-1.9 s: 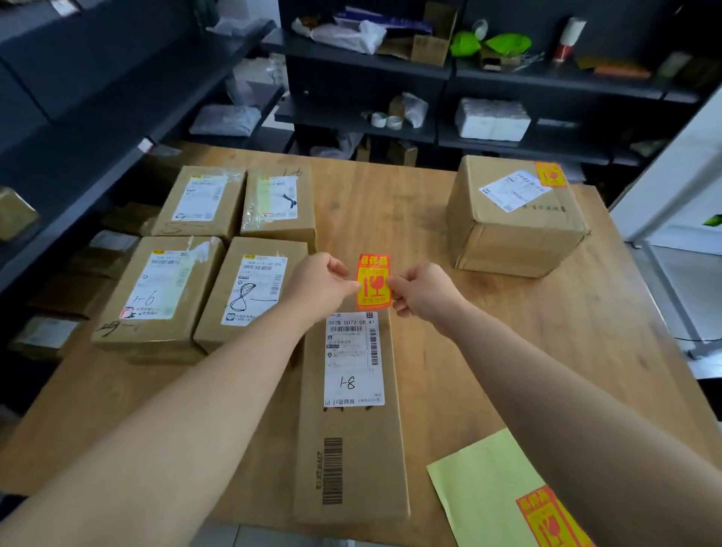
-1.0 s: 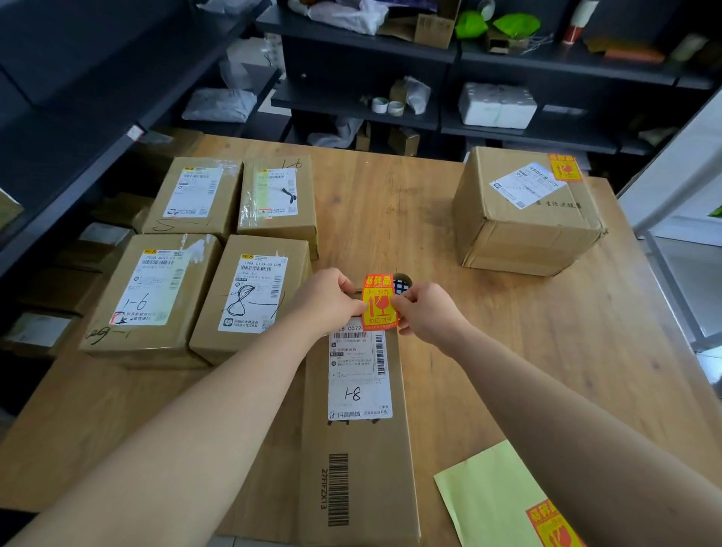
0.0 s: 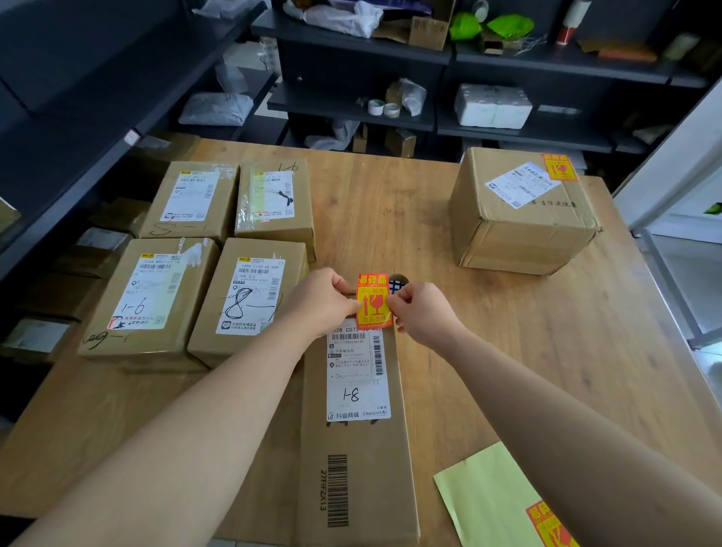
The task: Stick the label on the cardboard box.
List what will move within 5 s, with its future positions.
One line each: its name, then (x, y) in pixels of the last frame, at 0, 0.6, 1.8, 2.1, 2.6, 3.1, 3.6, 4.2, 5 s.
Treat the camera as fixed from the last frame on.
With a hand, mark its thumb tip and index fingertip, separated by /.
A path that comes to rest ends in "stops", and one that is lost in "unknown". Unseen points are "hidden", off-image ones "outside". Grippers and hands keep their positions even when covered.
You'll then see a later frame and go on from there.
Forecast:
left hand: (365, 303)/(349, 290) (362, 305)/(347, 293) (356, 302)/(364, 285) (355, 300)/(365, 281) (358, 292)/(355, 284) (357, 283)/(350, 294) (349, 314)/(343, 281) (348, 333)/(356, 307) (328, 412)/(307, 362)
right hand: (389, 296)/(398, 314) (386, 301)/(394, 312) (380, 304)/(374, 286) (376, 300)/(370, 278) (382, 291)/(375, 285) (381, 285)/(374, 305) (386, 303)/(391, 280) (381, 327)/(381, 288) (390, 410)/(395, 359)

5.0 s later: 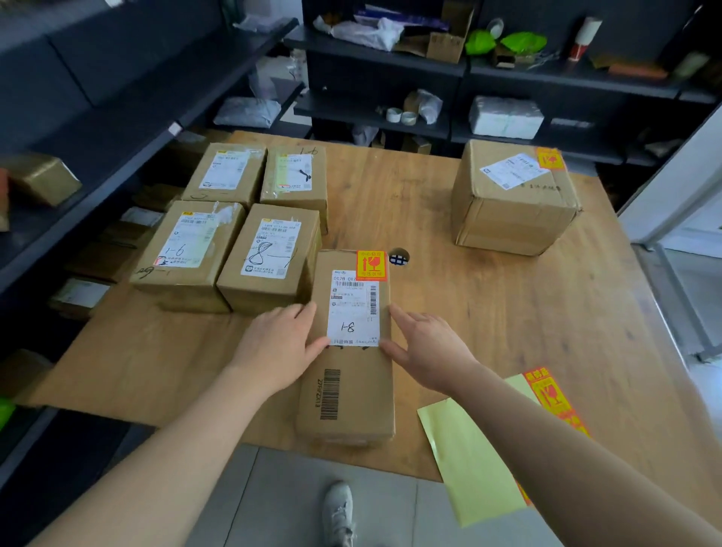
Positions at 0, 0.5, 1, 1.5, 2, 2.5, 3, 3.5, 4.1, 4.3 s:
red and yellow fragile sticker: (371, 265) (398, 237) (440, 131) (438, 143) stops
long cardboard box marked 1-8: (350, 347) (374, 316) (416, 185) (418, 187) stops
small taped cardboard box with scribbled greenish label: (296, 180) (296, 180) (296, 180) (296, 180) (296, 180) (296, 180) (324, 135) (369, 236) (369, 349) (369, 349)
left hand: (328, 333)/(314, 297) (363, 328)/(352, 302) (405, 186)/(397, 172) (407, 187)/(402, 175) (328, 177)/(313, 174) (287, 186)/(281, 186) (308, 139)/(293, 127) (362, 247)/(330, 222) (359, 381)/(334, 353) (356, 377)/(336, 350)
right hand: (379, 334)/(387, 299) (401, 331)/(406, 320) (433, 188)/(443, 195) (432, 188)/(441, 193) (381, 171)/(383, 165) (318, 189)/(329, 185) (337, 149)/(350, 148) (397, 259)/(415, 258) (396, 381)/(408, 363) (413, 382)/(422, 366)

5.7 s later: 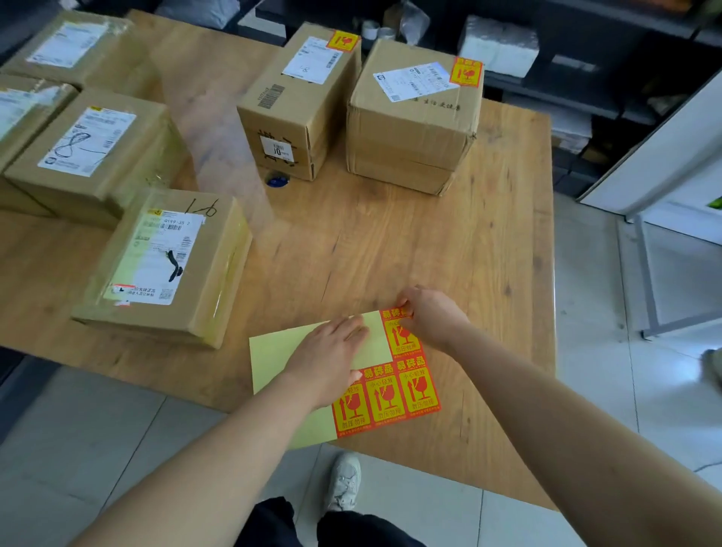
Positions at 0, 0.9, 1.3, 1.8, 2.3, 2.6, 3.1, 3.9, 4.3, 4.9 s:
red and yellow fragile sticker: (400, 333) (390, 337) (392, 340) (394, 336) (390, 339) (389, 343) (394, 361) (383, 362) (390, 366) (411, 367)
yellow sticker backing sheet: (344, 378) (332, 384) (329, 383) (334, 383) (329, 383) (325, 386) (323, 392) (317, 391) (321, 394) (325, 388)
left hand: (365, 363)/(371, 315) (362, 312)/(364, 311) (370, 317)/(370, 323) (371, 316)/(377, 320) (360, 316)/(362, 314) (360, 319)/(360, 313) (380, 330)/(369, 335) (350, 323)/(354, 320) (357, 368)/(353, 347) (357, 383)/(352, 356)
right hand: (401, 315)/(396, 302) (390, 315)/(386, 312) (392, 316)/(386, 312) (398, 312)/(392, 308) (394, 313)/(390, 312) (393, 315)/(388, 316) (381, 332)/(377, 326) (378, 338)/(375, 338) (388, 341)/(384, 341) (426, 340)/(423, 342)

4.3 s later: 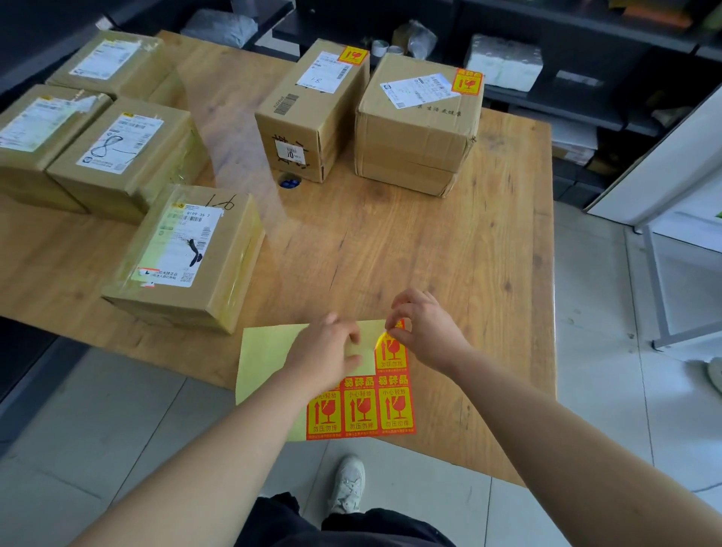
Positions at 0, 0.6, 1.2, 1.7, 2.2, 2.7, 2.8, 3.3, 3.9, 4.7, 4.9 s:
red and yellow fragile sticker: (391, 347) (408, 344) (406, 314) (313, 261) (222, 191) (225, 194) (226, 199) (227, 203) (228, 204) (231, 206) (233, 209)
left hand: (361, 354)/(358, 335) (360, 369)/(356, 344) (375, 301)/(373, 323) (306, 257)/(303, 267) (213, 189)/(217, 193) (219, 197)/(206, 181) (221, 203)/(207, 185) (220, 205)/(207, 185) (223, 207)/(209, 185) (215, 197)/(233, 185) (219, 194)/(237, 180)
right hand: (390, 330)/(387, 329) (426, 328)/(424, 329) (423, 282)/(420, 281) (319, 255)/(338, 253) (241, 191)/(238, 201) (241, 195)/(237, 201) (245, 201)/(238, 204) (244, 203)/(240, 203) (242, 202)/(239, 203) (235, 207)/(242, 196) (237, 205)/(245, 192)

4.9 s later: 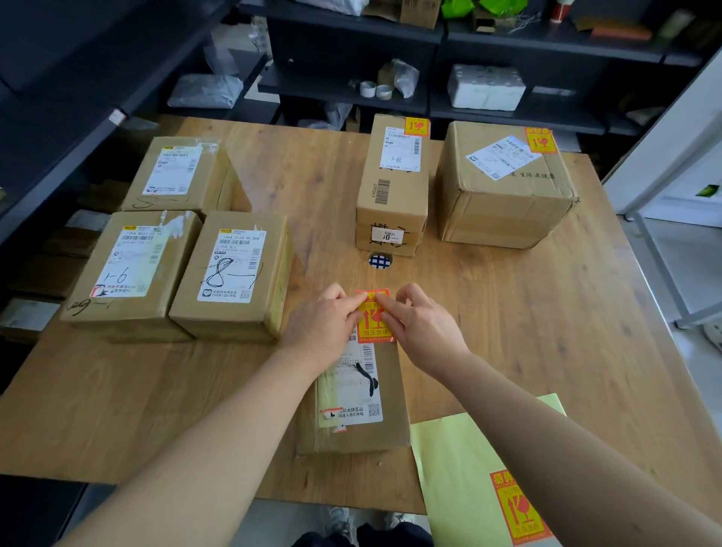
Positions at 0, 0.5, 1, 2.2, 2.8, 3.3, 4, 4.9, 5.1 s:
small taped cardboard box with scribbled greenish label: (355, 382) (355, 382) (355, 382) (355, 382) (364, 350) (316, 148) (317, 164) (316, 175) (316, 175)
red and yellow fragile sticker: (375, 317) (375, 318) (376, 321) (375, 321) (388, 293) (343, 88) (337, 130) (340, 137) (340, 137)
left hand: (363, 306)/(369, 285) (365, 304)/(372, 281) (365, 297)/(365, 286) (333, 328)/(323, 296) (336, 364)/(312, 359) (285, 150)/(271, 146) (296, 160)/(289, 160) (215, 261)/(200, 254) (214, 281)/(198, 270)
right hand: (383, 314)/(379, 296) (388, 299)/(382, 286) (386, 295)/(380, 292) (391, 335)/(396, 300) (408, 365)/(420, 380) (356, 150)/(368, 172) (344, 159)/(348, 171) (274, 250)/(288, 246) (267, 280)/(280, 273)

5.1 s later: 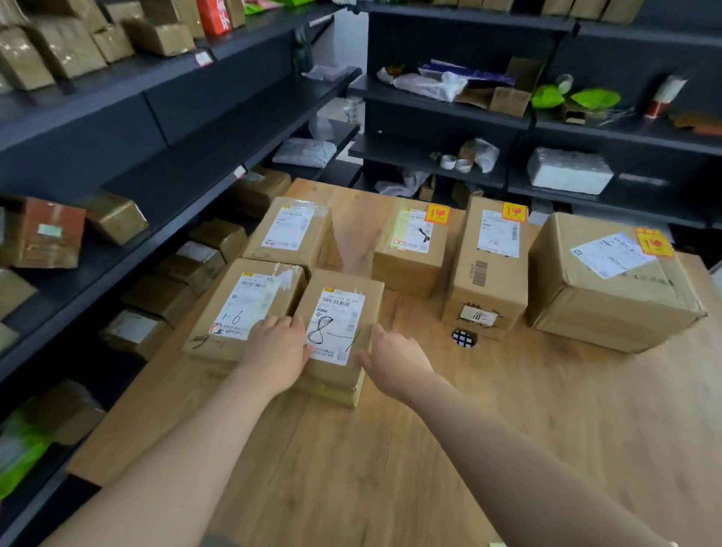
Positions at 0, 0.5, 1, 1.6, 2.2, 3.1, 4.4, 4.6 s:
cardboard box marked 8: (334, 335) (386, 418) (402, 482) (389, 479) stops
left hand: (316, 337)/(301, 323) (349, 448)/(342, 408) (370, 512)/(359, 461) outside outside/(556, 544) outside/(555, 545) outside outside
right hand: (364, 346)/(374, 339) (414, 440)/(430, 442) (440, 528)/(453, 491) outside outside outside outside outside

